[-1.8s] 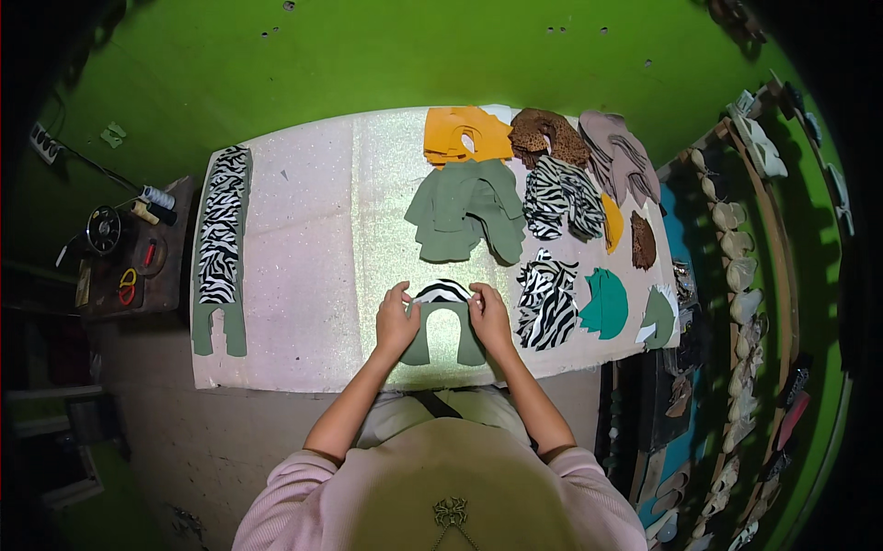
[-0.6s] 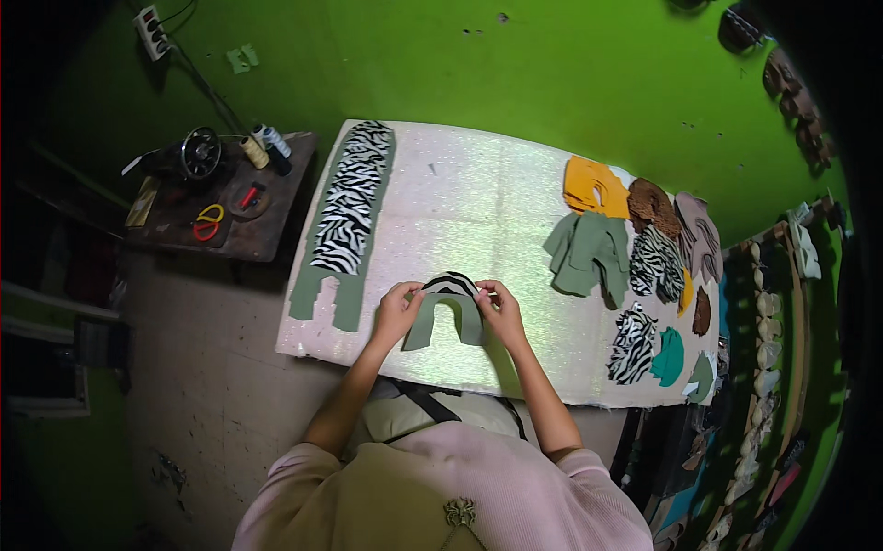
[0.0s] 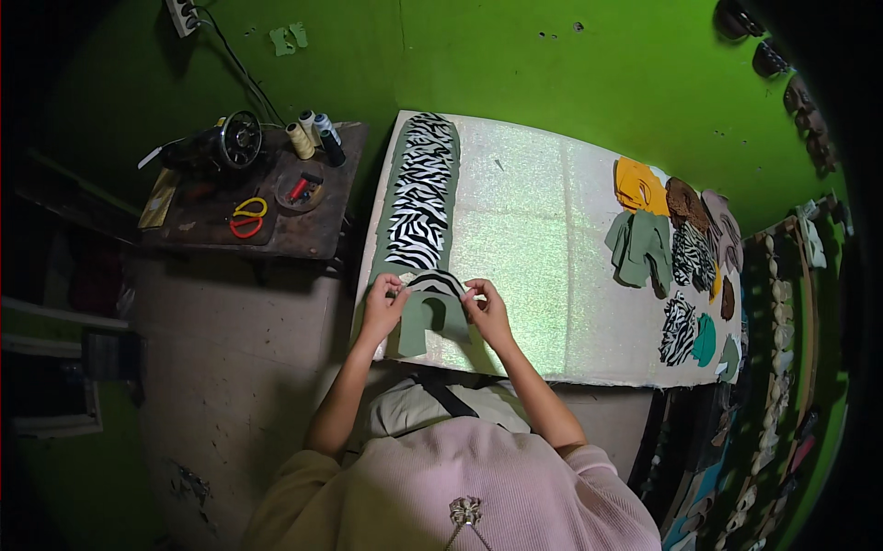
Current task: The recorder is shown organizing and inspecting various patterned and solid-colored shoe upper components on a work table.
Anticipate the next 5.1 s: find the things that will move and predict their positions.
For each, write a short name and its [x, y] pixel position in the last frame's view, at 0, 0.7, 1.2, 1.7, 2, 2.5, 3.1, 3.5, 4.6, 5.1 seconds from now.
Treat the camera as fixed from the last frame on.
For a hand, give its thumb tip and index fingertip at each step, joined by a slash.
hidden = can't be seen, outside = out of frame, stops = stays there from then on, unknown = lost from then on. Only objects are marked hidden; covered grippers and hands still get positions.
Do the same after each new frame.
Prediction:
green shoe upper with zebra toe cap: [433, 291] [410, 278] stops
left hand: [409, 290]/[399, 282] [389, 276]/[389, 270] [392, 280]/[394, 267] [393, 287]/[396, 266] [391, 309]/[397, 270] [383, 318]/[396, 269] [517, 319]/[526, 289] [596, 299]/[601, 280] [615, 259]/[619, 249] [624, 240]/[631, 232]
right hand: [463, 299]/[465, 286] [437, 283]/[438, 280] [437, 283]/[435, 273] [432, 305]/[435, 275] [436, 321]/[435, 278] [435, 327]/[431, 277] [523, 319]/[526, 299] [623, 298]/[622, 285] [654, 266]/[655, 256] [661, 251]/[664, 246]

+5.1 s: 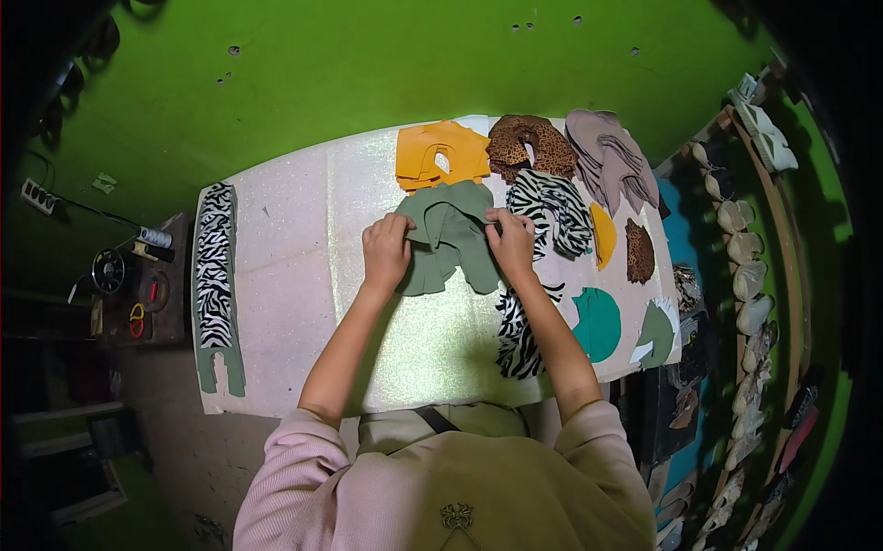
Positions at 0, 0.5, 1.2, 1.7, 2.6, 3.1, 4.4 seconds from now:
green U-shaped shoe upper: [450, 200] [431, 299] [432, 334] stops
zebra-print toe cap: hidden hidden hidden hidden [526, 353] [534, 351] [428, 319]
left hand: [406, 239]/[410, 226] [390, 344]/[401, 328] [418, 397]/[410, 376] [484, 372]/[491, 354] [515, 357]/[531, 322] [521, 355]/[536, 322] [408, 338]/[405, 319]
right hand: [488, 225]/[490, 218] [471, 342]/[466, 335] [455, 391]/[454, 378] [519, 380]/[524, 369] [520, 374]/[528, 353] [547, 370]/[550, 356] [449, 338]/[443, 325]

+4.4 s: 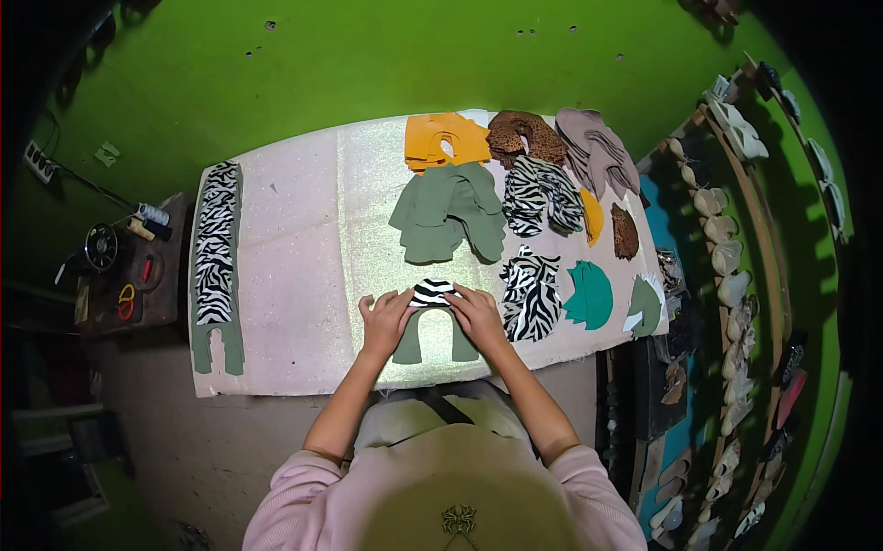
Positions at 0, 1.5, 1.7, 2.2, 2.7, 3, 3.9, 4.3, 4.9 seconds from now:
left hand: [414, 309]/[411, 290] [416, 334]/[410, 312] [419, 345]/[408, 317] [424, 344]/[408, 314] [419, 341]/[407, 313] [418, 338]/[409, 311] [422, 328]/[420, 303] stops
right hand: [454, 309]/[448, 295] [457, 318]/[456, 305] [461, 321]/[461, 305] [454, 332]/[460, 315] [454, 333]/[459, 316] [453, 333]/[459, 315] [452, 335]/[457, 313] [441, 333]/[442, 303] [443, 332]/[454, 297]

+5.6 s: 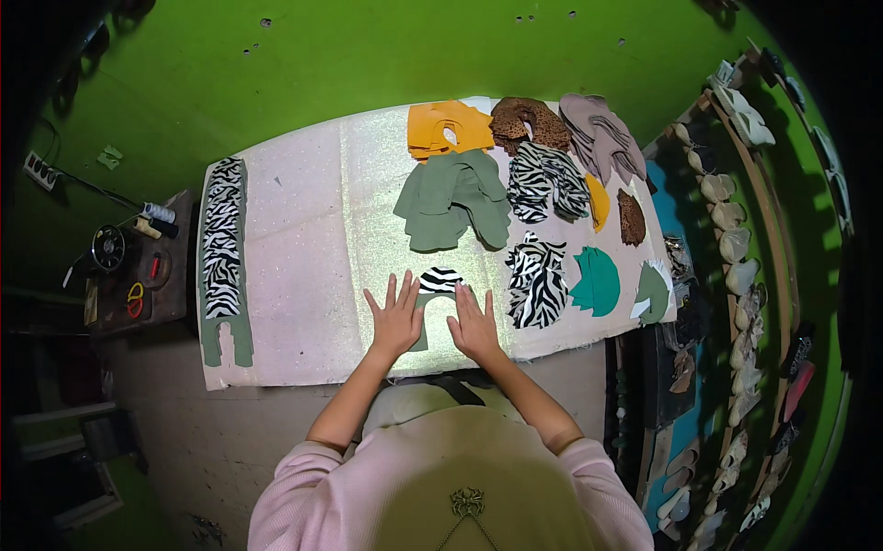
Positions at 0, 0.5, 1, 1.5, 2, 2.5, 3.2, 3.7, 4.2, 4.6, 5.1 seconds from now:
green U-shaped shoe upper: [439, 295] [439, 295] [439, 295] [439, 295] [439, 295] [439, 295] [425, 307] [434, 301] [382, 305] [270, 324] [218, 343]
zebra-print toe cap: [440, 280] [440, 280] [440, 280] [440, 280] [440, 280] [440, 280] [442, 276] [443, 276] [400, 267] [306, 283] [247, 313]
left hand: [419, 308]/[413, 279] [441, 312]/[448, 282] [441, 312]/[449, 282] [440, 309]/[436, 275] [419, 310]/[428, 278] [412, 354]/[425, 323] [411, 291]/[401, 282] [418, 289]/[410, 291] [375, 285]/[369, 285] [291, 303]/[286, 304] [237, 324]/[234, 323]
right hand: [448, 318]/[460, 285] [465, 331]/[461, 298] [480, 371]/[465, 342] [439, 304]/[444, 271] [438, 303]/[434, 278] [440, 301]/[435, 278] [474, 287]/[483, 272] [471, 286]/[476, 279] [436, 273]/[436, 268] [341, 280]/[344, 276] [276, 313]/[278, 307]

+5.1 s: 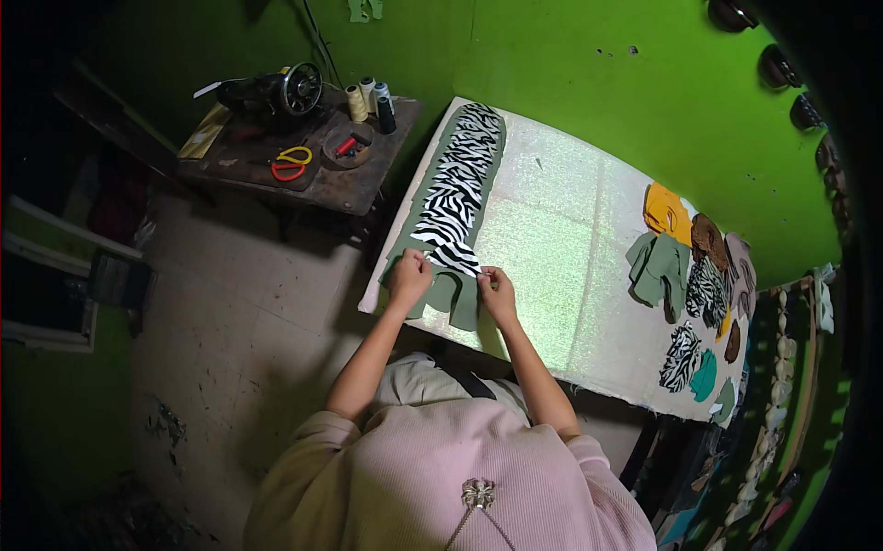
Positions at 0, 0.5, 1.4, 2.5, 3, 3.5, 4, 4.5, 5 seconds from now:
green U-shaped shoe upper: [450, 273] [429, 261] [426, 261] [434, 261] stops
zebra-print toe cap: [454, 258] [435, 249] stops
green U-shaped shoe upper: hidden hidden hidden hidden hidden [665, 253] [679, 257] [627, 334] [635, 334]
left hand: [426, 261]/[419, 258] [406, 253]/[399, 250] [406, 259]/[397, 252] [585, 302]/[587, 293] [631, 290]/[634, 282] [635, 276]/[640, 264] [655, 265]/[663, 261] [588, 372]/[598, 366] [641, 367]/[655, 364]
right hand: [478, 274]/[479, 269] [453, 265]/[460, 259] [448, 292]/[451, 262] [604, 325]/[606, 326] [667, 319]/[668, 318] [669, 294]/[675, 283] [691, 283]/[695, 279] [613, 389]/[618, 379] [658, 378]/[665, 371]

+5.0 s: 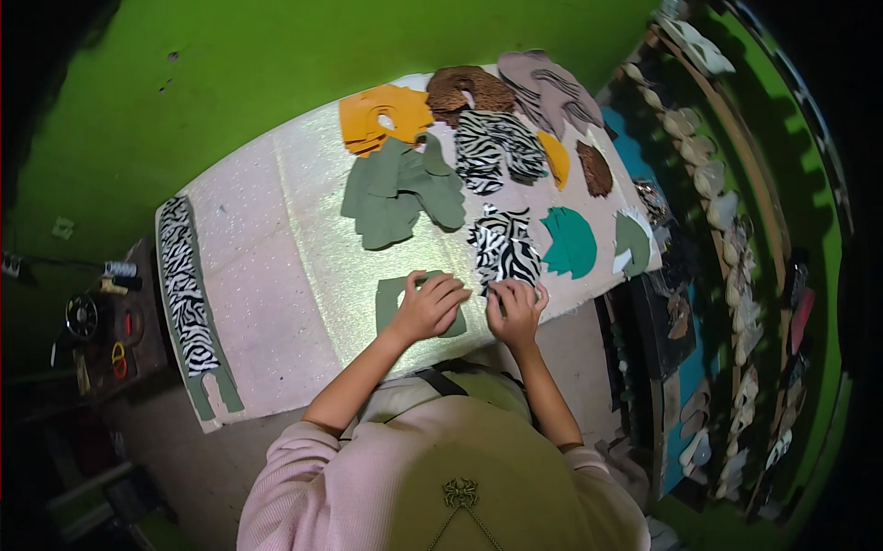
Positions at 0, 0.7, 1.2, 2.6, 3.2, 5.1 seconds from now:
zebra-print toe cap: hidden [507, 280] [514, 277] [405, 271] stops
left hand: [454, 306]/[467, 292] [483, 299]/[501, 277] [484, 299]/[501, 277] [416, 323]/[414, 299] [420, 318]/[418, 293] [418, 312]/[416, 287]
right hand: [493, 296]/[494, 285] [512, 287]/[529, 269] [529, 283]/[539, 265] [430, 283]/[418, 264] [432, 281]/[419, 264] [439, 295]/[438, 260]

